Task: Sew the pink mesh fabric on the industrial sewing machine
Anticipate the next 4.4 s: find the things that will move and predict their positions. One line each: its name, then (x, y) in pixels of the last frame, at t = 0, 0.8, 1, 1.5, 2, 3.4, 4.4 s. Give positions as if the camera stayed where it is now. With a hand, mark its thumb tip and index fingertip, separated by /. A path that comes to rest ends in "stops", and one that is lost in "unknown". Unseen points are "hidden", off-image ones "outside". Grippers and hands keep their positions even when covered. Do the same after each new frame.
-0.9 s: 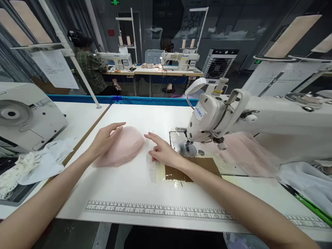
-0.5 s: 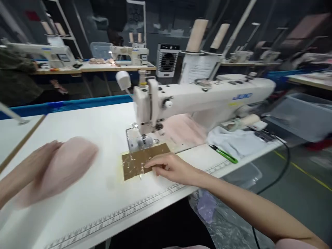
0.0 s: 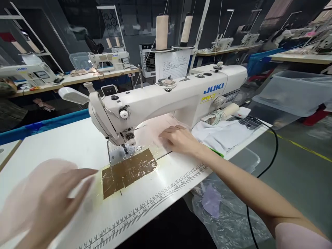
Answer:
sheer pink mesh fabric piece: hidden (159, 139) (158, 164) (147, 190) (131, 211) (124, 180) (124, 180)
left hand: (101, 182)/(108, 174) (154, 154)/(157, 144) (151, 180)/(153, 172) (132, 177)/(137, 165) (117, 175)/(124, 173) (122, 168)/(127, 167) (122, 171)/(123, 164)
right hand: (169, 140)/(159, 139) (167, 139)/(163, 141) (169, 139)/(161, 139) (135, 189)/(140, 178) (143, 195)/(147, 206) (127, 167)/(125, 165) (127, 165)/(123, 167)

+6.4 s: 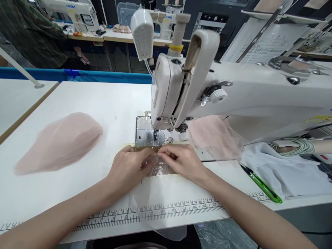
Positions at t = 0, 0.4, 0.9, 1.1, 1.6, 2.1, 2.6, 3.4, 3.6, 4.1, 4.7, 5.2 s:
sheer pink mesh fabric piece: (158, 178) (160, 170) (161, 168) (160, 166) (161, 162) (161, 161) (161, 160) (161, 160) (160, 159) (159, 163) (159, 149) (159, 158)
left hand: (153, 159)/(153, 157) (154, 160)/(159, 154) (158, 161)/(163, 152) (157, 158)/(161, 149) (157, 155)/(161, 146) (157, 152)/(160, 144) (157, 152)/(160, 144) (156, 152)/(159, 144) (156, 151)/(160, 143) (154, 174)/(155, 162) (147, 149)/(158, 149) (160, 161)/(157, 169)
right hand: (162, 153)/(158, 157) (161, 146)/(157, 149) (163, 142)/(162, 144) (167, 143)/(162, 141) (166, 145)/(163, 141) (166, 143)/(165, 142) (166, 144)/(164, 141) (167, 143)/(163, 138) (167, 142)/(163, 137) (171, 181)/(170, 174) (173, 151)/(165, 150) (166, 159)/(167, 164)

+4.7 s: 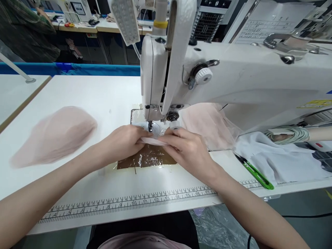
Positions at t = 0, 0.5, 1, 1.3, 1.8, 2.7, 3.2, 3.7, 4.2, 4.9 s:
sheer pink mesh fabric piece: (151, 140) (151, 149) (153, 150) (152, 147) (151, 139) (150, 138) (150, 135) (151, 140) (151, 139) (151, 135)
left hand: (140, 140)/(152, 140) (152, 151)/(150, 160) (146, 160)/(155, 154) (147, 159)/(156, 152) (143, 145)/(153, 139) (140, 148)/(150, 143) (143, 134)/(150, 131) (141, 144)/(151, 141) (145, 149)/(151, 142) (145, 146)/(151, 137)
right hand: (165, 142)/(157, 141) (158, 150)/(159, 155) (160, 157)/(157, 162) (159, 153)/(156, 158) (158, 143)/(155, 146) (160, 143)/(153, 144) (162, 131)/(154, 133) (159, 140)/(155, 144) (159, 141)/(153, 142) (158, 140)/(153, 139)

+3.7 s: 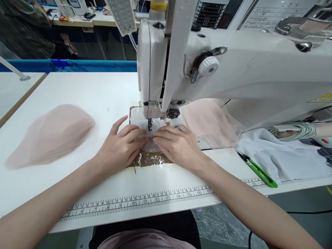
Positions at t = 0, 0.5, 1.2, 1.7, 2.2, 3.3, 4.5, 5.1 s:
sheer pink mesh fabric piece: (150, 138) (150, 137) (150, 133) (149, 131) (149, 128) (148, 139) (151, 142) (150, 142)
left hand: (140, 143)/(150, 139) (145, 148)/(151, 140) (144, 145)/(151, 135) (144, 143)/(152, 133) (144, 140)/(150, 130) (140, 139)/(143, 137) (151, 149)/(152, 134) (149, 162)/(149, 138)
right hand: (159, 139)/(155, 142) (159, 140)/(153, 141) (158, 138)/(153, 137) (158, 137)/(152, 136) (157, 135)/(152, 133) (162, 139)/(151, 141) (158, 136)/(155, 128) (158, 137)/(154, 134)

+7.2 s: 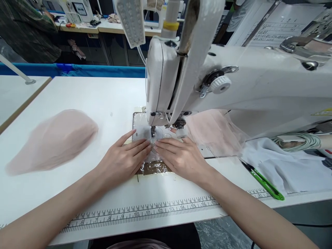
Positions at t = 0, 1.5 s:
sheer pink mesh fabric piece: (153, 142) (152, 130)
left hand: (145, 155)/(154, 148) (149, 151)/(150, 138)
right hand: (161, 151)/(154, 149) (166, 144)/(155, 140)

